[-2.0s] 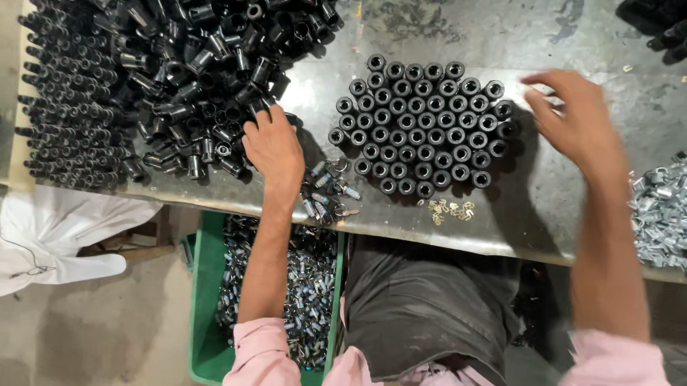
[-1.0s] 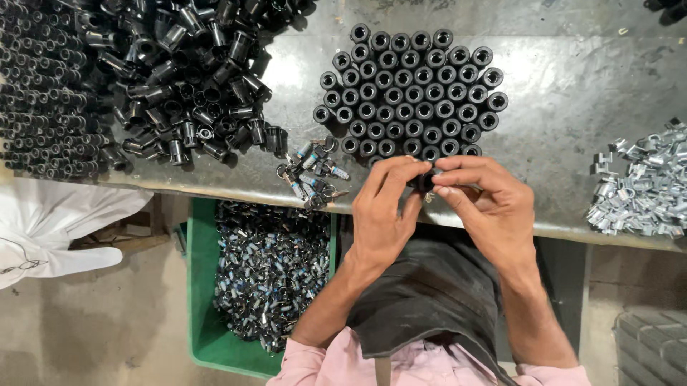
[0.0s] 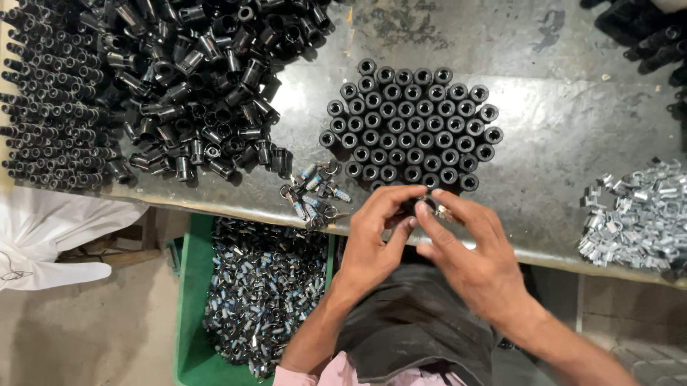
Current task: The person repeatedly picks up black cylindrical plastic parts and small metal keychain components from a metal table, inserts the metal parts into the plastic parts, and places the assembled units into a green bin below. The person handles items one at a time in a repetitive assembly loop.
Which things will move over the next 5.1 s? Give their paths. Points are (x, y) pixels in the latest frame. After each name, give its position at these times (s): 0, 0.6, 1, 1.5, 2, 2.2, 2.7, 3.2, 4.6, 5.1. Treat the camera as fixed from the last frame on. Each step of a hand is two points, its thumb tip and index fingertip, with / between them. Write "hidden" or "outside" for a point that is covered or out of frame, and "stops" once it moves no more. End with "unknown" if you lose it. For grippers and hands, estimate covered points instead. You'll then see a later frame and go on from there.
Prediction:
black cylindrical plastic housing: (426, 206) (419, 212) (474, 62) (472, 76) (507, 213) (520, 216) (482, 187) (473, 197) (472, 73) (472, 73)
black cylindrical plastic housing: hidden hidden hidden hidden hidden hidden hidden hidden (259, 75) (347, 158)
left hand: (411, 222)/(421, 195) (415, 224)/(414, 193) (286, 158)/(272, 145) (310, 156)/(295, 138) (506, 228)/(496, 201) (520, 214)/(514, 203) (478, 198)/(496, 164) (460, 208)/(482, 176) (274, 97)/(259, 76) (350, 158)/(348, 136)
right hand: (433, 244)/(426, 212) (429, 220)/(432, 199) (474, 64)/(480, 42) (471, 77)/(483, 58) (532, 202)/(529, 192) (537, 216)/(536, 202) (495, 210)/(497, 199) (497, 204)/(495, 189) (552, 146)/(572, 147) (561, 185)/(561, 178)

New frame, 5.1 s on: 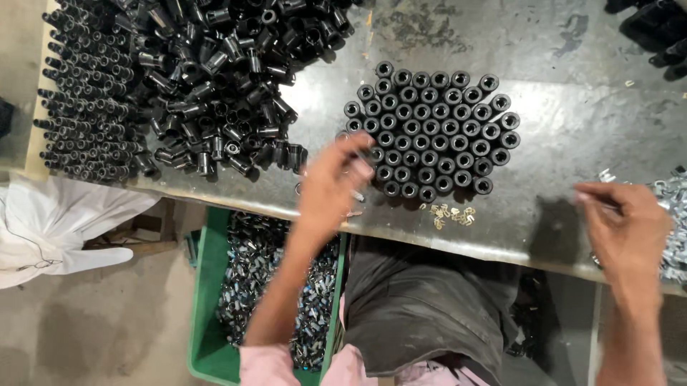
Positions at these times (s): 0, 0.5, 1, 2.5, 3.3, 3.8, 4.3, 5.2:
black cylindrical plastic housing: (360, 161) (430, 200) (390, 184) (383, 173) (351, 91) stops
black cylindrical plastic housing: hidden hidden hidden hidden hidden (424, 190) (419, 211) (420, 207)
small silver metal clip: (581, 193) (443, 200) (481, 219) hidden hidden hidden hidden hidden
small silver metal clip: hidden hidden hidden hidden (582, 174) (441, 200) (428, 213) hidden
left hand: (363, 162)/(361, 138) (425, 209)/(427, 183) (400, 195)/(390, 169) (384, 170)/(382, 149) (320, 29)/(314, 11) (423, 197)/(425, 172) (415, 210)/(413, 197) (429, 208)/(414, 195)
right hand: (580, 196)/(580, 188) (448, 207)/(451, 194) (487, 224)/(488, 213) (503, 213)/(502, 204) (573, 179)/(581, 179) (455, 203)/(454, 189) (436, 214)/(436, 204) (426, 226)/(437, 206)

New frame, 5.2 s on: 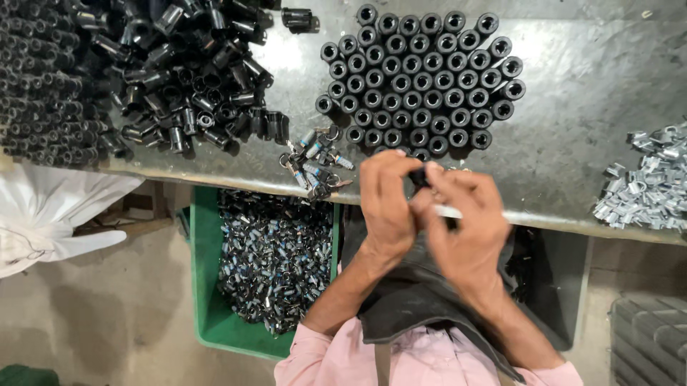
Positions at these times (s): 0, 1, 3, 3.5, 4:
black cylindrical plastic housing: (418, 176) (359, 30) stops
black cylindrical plastic housing: (299, 19) (310, 8) (433, 13) stops
black cylindrical plastic housing: hidden hidden hidden (327, 52) (440, 173)
small silver metal clip: hidden hidden (606, 170) (553, 168) (461, 177)
left hand: (427, 177)/(411, 163) (316, 16)/outside unknown
right hand: (425, 196)/(436, 174) (591, 159)/(598, 151) (597, 172)/(605, 171) (553, 175)/(558, 165) (471, 184)/(472, 169)

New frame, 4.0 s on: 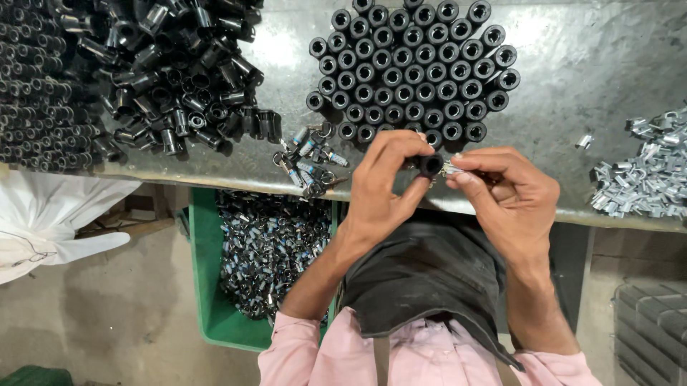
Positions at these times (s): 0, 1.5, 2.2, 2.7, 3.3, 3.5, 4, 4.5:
black cylindrical plastic housing: hidden hidden (318, 142) (397, 181) (300, 93) (301, 81) stops
black cylindrical plastic housing: (270, 125) (270, 125) (270, 125) (270, 125) (295, 145) (303, 152) (322, 167) (393, 190)
small silver metal clip: hidden (571, 141) (524, 165) (413, 172) hidden hidden hidden hidden
small silver metal clip: hidden hidden hidden hidden (595, 173) (602, 159) (552, 163) (415, 182)
right hand: (462, 175)/(461, 160) (563, 146)/(573, 141) (519, 168)/(524, 158) (417, 181)/(417, 168) (585, 175)/(603, 164) (594, 171)/(604, 165) (547, 165)/(554, 153) (421, 185)/(421, 175)

